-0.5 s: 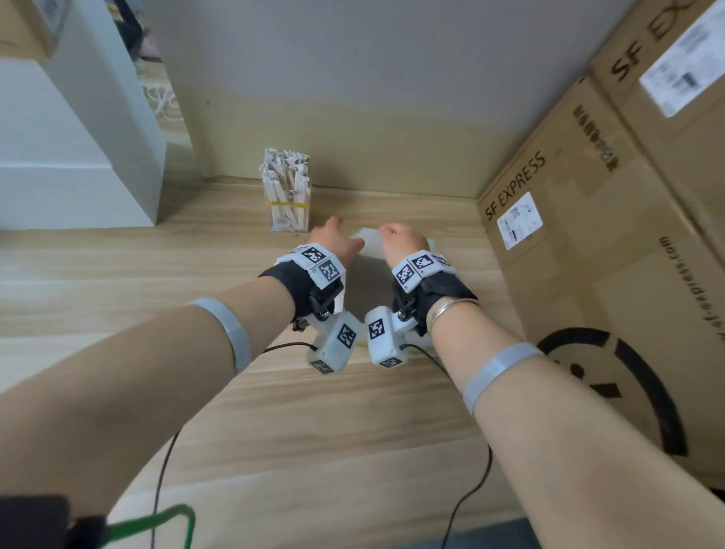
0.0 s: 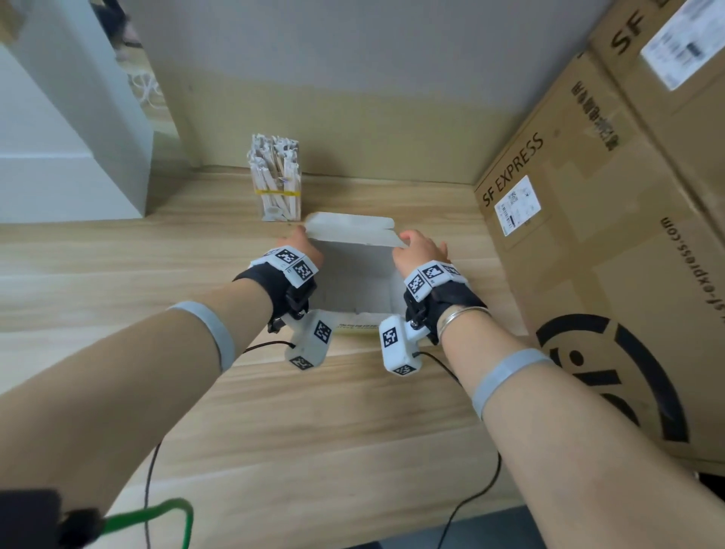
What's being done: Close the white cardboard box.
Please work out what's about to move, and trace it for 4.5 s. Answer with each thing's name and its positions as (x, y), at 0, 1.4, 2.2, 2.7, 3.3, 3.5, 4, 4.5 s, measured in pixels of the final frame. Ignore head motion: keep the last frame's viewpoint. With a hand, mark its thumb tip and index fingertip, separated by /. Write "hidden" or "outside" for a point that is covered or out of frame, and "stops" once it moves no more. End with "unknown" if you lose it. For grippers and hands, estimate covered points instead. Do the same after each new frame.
white cardboard box: (355, 277) (329, 273) (335, 281) (339, 282) (340, 282) (336, 281) (350, 262) (370, 194)
left hand: (308, 259)/(302, 236) (274, 229)/(275, 216) (264, 243)/(289, 240) (340, 313)/(347, 250) (342, 290)/(329, 235) (337, 278)/(305, 233) (351, 259)/(318, 210) (348, 181)/(332, 159)
right hand: (401, 250)/(399, 237) (373, 240)/(378, 246) (387, 252)/(372, 247) (375, 243)/(362, 247) (363, 243)/(369, 234) (351, 243)/(376, 227) (373, 227)/(403, 208) (405, 170)/(421, 152)

